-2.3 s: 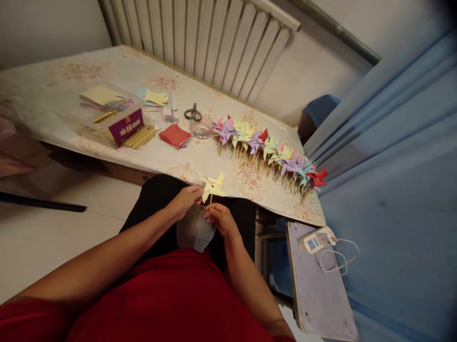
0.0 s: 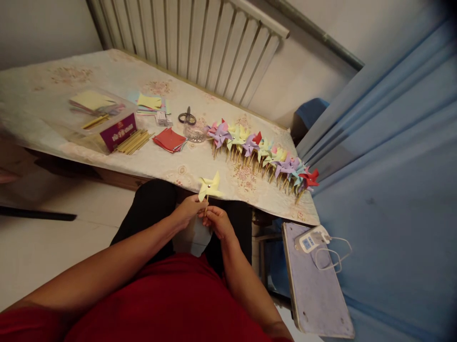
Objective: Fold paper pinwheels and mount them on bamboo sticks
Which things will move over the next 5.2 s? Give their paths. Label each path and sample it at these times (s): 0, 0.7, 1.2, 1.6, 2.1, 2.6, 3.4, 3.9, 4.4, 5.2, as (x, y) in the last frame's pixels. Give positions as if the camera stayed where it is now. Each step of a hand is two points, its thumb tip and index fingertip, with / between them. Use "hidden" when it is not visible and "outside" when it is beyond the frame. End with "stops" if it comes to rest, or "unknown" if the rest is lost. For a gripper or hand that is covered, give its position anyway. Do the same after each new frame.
yellow paper pinwheel on a bamboo stick: (209, 187) (213, 196) (212, 197) (213, 197) (210, 192) (208, 190) (208, 190) (210, 190) (210, 189) (216, 171)
left hand: (212, 204)/(206, 206) (209, 214)/(205, 214) (208, 215)/(204, 215) (209, 217)/(204, 214) (207, 217)/(202, 212) (207, 214)/(201, 211) (202, 207)/(198, 210) (205, 207)/(200, 209) (207, 206)/(201, 210) (218, 184)/(211, 190)
right hand: (205, 212)/(203, 212) (225, 203)/(227, 200) (221, 206)/(221, 205) (223, 205)/(224, 206) (227, 205)/(223, 207) (199, 219)/(201, 220) (201, 218)/(203, 219) (201, 218)/(203, 218) (201, 217)/(203, 218) (210, 197)/(211, 197)

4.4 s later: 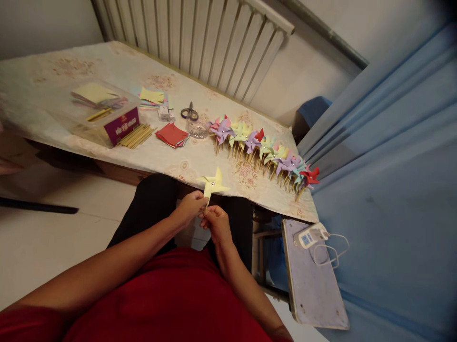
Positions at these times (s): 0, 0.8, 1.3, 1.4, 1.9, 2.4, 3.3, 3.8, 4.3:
yellow paper pinwheel on a bamboo stick: (213, 184) (219, 167) (227, 150) stops
left hand: (210, 200)/(204, 204) (220, 180)/(213, 185) (225, 160)/(219, 164) stops
right hand: (204, 211)/(205, 212) (213, 192)/(213, 193) (220, 168)/(220, 169) (220, 167)/(220, 168) stops

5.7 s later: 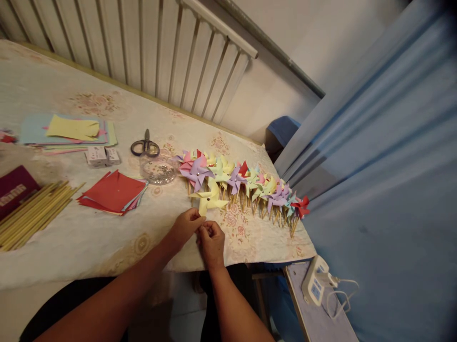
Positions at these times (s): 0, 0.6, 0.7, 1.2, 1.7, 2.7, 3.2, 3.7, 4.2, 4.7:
yellow paper pinwheel on a bamboo stick: (209, 199) (209, 200) (209, 200) (208, 200) (209, 200) (207, 200) (208, 200) (208, 199) (213, 202) (224, 210)
left hand: (206, 218)/(200, 221) (206, 218)/(201, 221) (206, 218)/(200, 222) (207, 219)/(201, 222) (206, 219)/(200, 221) (204, 217)/(201, 220) (205, 218)/(199, 221) (206, 217)/(201, 220) (175, 228)/(175, 228) (165, 228)/(164, 226)
right hand: (200, 226)/(200, 229) (200, 226)/(200, 230) (200, 226)/(200, 230) (200, 226)/(199, 230) (201, 226)/(200, 230) (200, 226)/(200, 229) (200, 226)/(199, 229) (202, 226)/(201, 229) (206, 230)/(205, 231) (216, 238)/(216, 238)

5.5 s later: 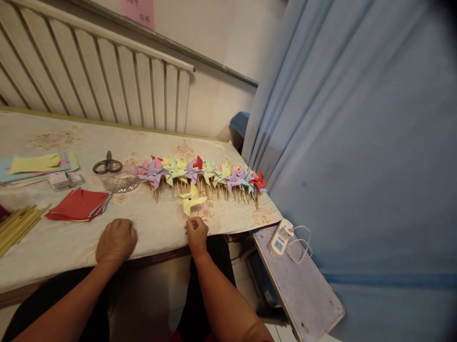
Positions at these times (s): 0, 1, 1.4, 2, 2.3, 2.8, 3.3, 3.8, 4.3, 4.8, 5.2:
yellow paper pinwheel on a bamboo stick: (191, 199) (189, 199) (186, 200) (192, 191) (207, 182) (204, 180) stops
right hand: (189, 222)/(188, 223) (189, 222)/(186, 224) (187, 223)/(184, 225) (195, 212)/(192, 215) (208, 202)/(205, 205) (205, 199)/(202, 202) stops

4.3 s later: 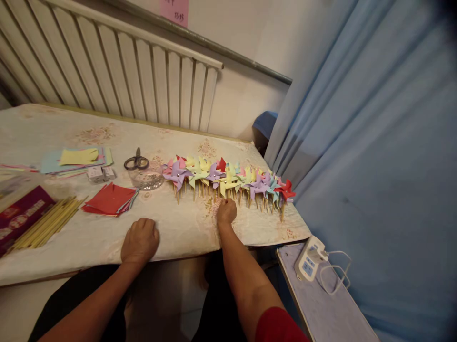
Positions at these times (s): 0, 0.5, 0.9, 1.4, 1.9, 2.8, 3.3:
right hand: (225, 201)/(222, 202) (225, 202)/(222, 202) (226, 202)/(223, 202) (225, 201)/(222, 202) (226, 205)/(225, 204) (197, 222)/(197, 225) (198, 223)/(197, 225)

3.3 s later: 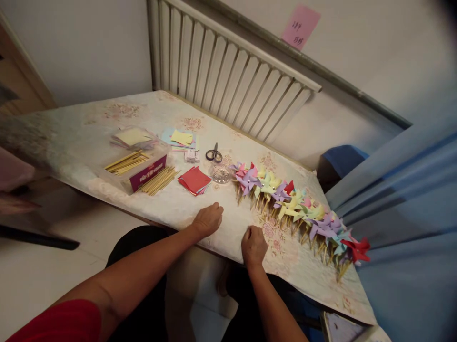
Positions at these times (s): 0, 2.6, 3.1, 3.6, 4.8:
red paper square: (194, 180) (195, 180) (203, 176) (219, 175) (231, 220)
right hand: (251, 230)/(248, 230) (193, 186)/(194, 185) (206, 179)/(203, 181) (225, 179)/(223, 178) (210, 233)/(223, 213)

